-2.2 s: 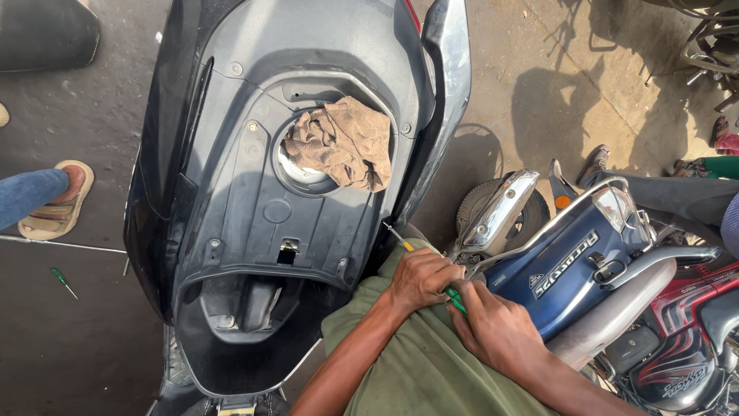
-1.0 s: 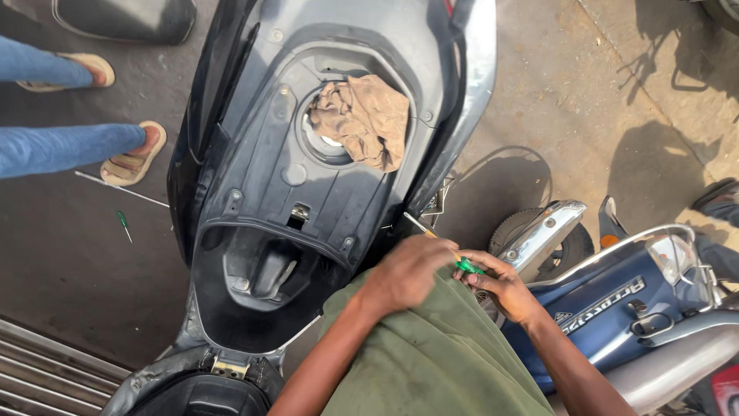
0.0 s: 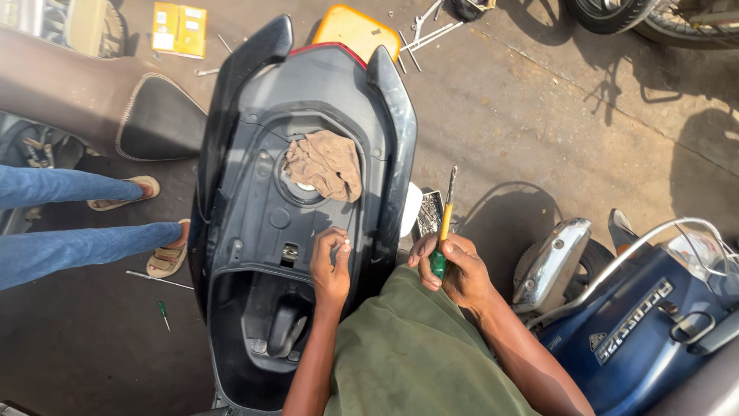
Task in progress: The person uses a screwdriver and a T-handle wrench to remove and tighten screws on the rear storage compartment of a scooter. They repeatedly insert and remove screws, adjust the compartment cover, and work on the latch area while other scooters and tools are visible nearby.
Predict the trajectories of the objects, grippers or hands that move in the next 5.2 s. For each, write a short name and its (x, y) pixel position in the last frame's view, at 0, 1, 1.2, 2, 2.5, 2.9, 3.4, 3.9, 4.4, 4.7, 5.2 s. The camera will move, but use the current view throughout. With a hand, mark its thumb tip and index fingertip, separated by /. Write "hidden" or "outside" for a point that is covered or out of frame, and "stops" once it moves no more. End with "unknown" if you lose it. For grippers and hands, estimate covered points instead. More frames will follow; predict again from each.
screwdriver with green handle and yellow sleeve: (446, 223) (375, 236) (373, 246) (361, 253) (363, 244) (395, 276) (409, 274) (404, 265) (401, 266) stops
small silver screw: (346, 240) (279, 204) (320, 226) (318, 238) (307, 214) (348, 229) (382, 246) stops
left hand: (348, 243)/(346, 242) (279, 210)/(274, 201) (312, 237)/(310, 227) (324, 242)/(314, 209) (313, 221)/(304, 204) (351, 240)/(351, 232) (384, 251)/(387, 254) (391, 249)/(391, 250) (390, 251)/(388, 251) stops
right hand: (450, 242)/(426, 252) (394, 276)/(380, 237) (404, 284)/(386, 251) (395, 289)/(373, 256) (386, 284)/(372, 243) (422, 321)/(403, 272) (445, 320)/(421, 276) (438, 306)/(416, 267) (433, 307)/(412, 266) (432, 308)/(413, 267) (416, 303)/(402, 269)

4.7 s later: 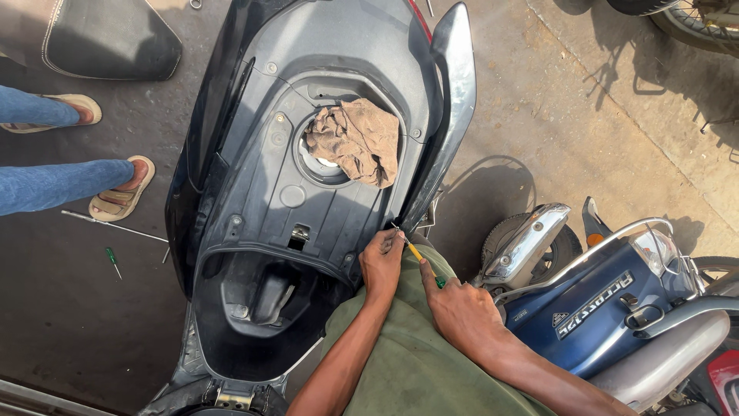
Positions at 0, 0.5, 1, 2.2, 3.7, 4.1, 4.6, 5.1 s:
screwdriver with green handle and yellow sleeve: (417, 254) (413, 256) (416, 248) (422, 250) (425, 261) (419, 259) (411, 261) (435, 291)
small silver screw: (395, 225) (394, 227) (394, 225) (394, 225) hidden hidden hidden (367, 256)
left hand: (401, 233)/(397, 231) (398, 238)/(401, 231) (449, 269)/(444, 242) (451, 278)/(458, 265) (390, 223)/(390, 224) (389, 218)/(389, 222) (396, 225)/(395, 229) (366, 258)/(372, 251)
right hand: (447, 302)/(429, 257) (432, 297)/(419, 259) (442, 293)/(445, 263) (477, 309)/(467, 278) (455, 304)/(449, 263) (438, 287)/(432, 260) (442, 289)/(428, 265) (451, 332)/(452, 301)

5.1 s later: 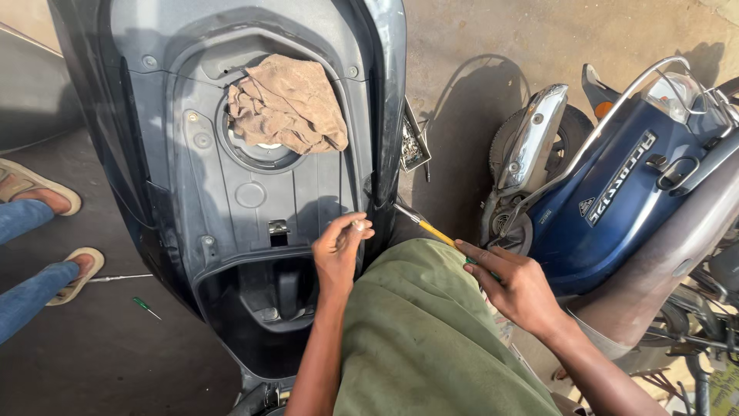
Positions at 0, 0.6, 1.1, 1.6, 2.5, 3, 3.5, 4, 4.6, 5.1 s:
screwdriver with green handle and yellow sleeve: (439, 235) (436, 258) (428, 260) (423, 219) (410, 204) (408, 206) (406, 205) (404, 206) (394, 198) (396, 206)
small silver screw: (358, 224) (378, 203) (376, 202) (375, 192) (376, 182) (375, 183) (376, 184) (375, 183) (365, 184) (365, 184)
left hand: (360, 225)/(363, 216) (365, 214)/(369, 207) (375, 215)/(375, 206) (376, 198)/(377, 195) (389, 193)/(381, 186) (387, 195)/(383, 187) (387, 195)/(383, 187) (391, 199)/(381, 184) (450, 221)/(422, 194) (473, 238)/(463, 227)
right hand: (469, 270)/(459, 238) (465, 292)/(454, 267) (453, 294)/(446, 267) (459, 253)/(437, 222) (459, 241)/(428, 207) (454, 245)/(425, 212) (451, 246)/(423, 214) (437, 242)/(419, 211) (411, 224)/(414, 187) (399, 249)/(425, 183)

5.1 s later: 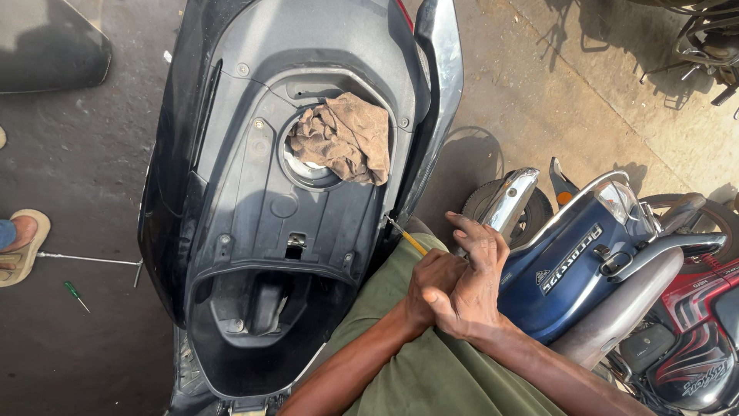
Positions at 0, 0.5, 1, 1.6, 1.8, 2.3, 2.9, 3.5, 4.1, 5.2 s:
screwdriver with green handle and yellow sleeve: (417, 245) (416, 242) (423, 239) (422, 238) (422, 237) (435, 234) (426, 242) (391, 273) (448, 247) (532, 264)
small silver screw: (390, 221) (390, 221) (390, 221) hidden hidden hidden hidden hidden (345, 236) (389, 269)
left hand: (473, 286)/(466, 276) (470, 284)/(466, 272) (465, 255)/(456, 246) (392, 218)/(390, 220) (391, 217)/(390, 220) (390, 208)/(388, 217) (390, 212)/(390, 219) (391, 215)/(390, 223) (343, 236)/(335, 234) (377, 262)/(373, 266)
right hand: (423, 284)/(458, 233) (434, 282)/(442, 239) (482, 289)/(466, 262) (465, 274)/(436, 235) (470, 280)/(439, 238) (465, 255)/(457, 226) (465, 278)/(441, 246) (429, 246)/(423, 247) (487, 267)/(471, 257) (522, 274)/(508, 283)

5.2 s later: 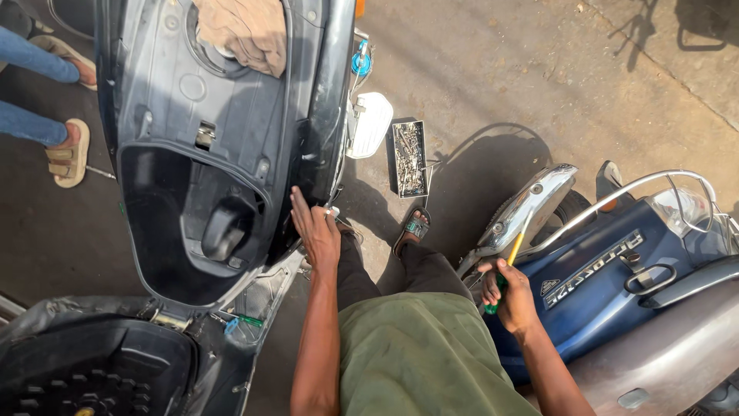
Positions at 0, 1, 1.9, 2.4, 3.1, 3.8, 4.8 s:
screwdriver with green handle and yellow sleeve: (515, 250) (550, 250) (446, 184) (497, 139) (479, 139) (463, 133) (472, 129)
small silver screw: (333, 211) hidden hidden (476, 132) (462, 144) hidden hidden
left hand: (328, 208)/(322, 210) (313, 259)/(309, 256) (426, 198)/(418, 197) (423, 149)/(423, 140) (411, 161)/(413, 159) (408, 163)/(409, 158) (405, 159)/(410, 155)
right hand: (500, 260)/(482, 269) (538, 260)/(527, 275) (433, 189)/(431, 193) (479, 136)/(481, 134) (465, 145)/(466, 144) (462, 147)/(464, 140) (465, 141)/(468, 137)

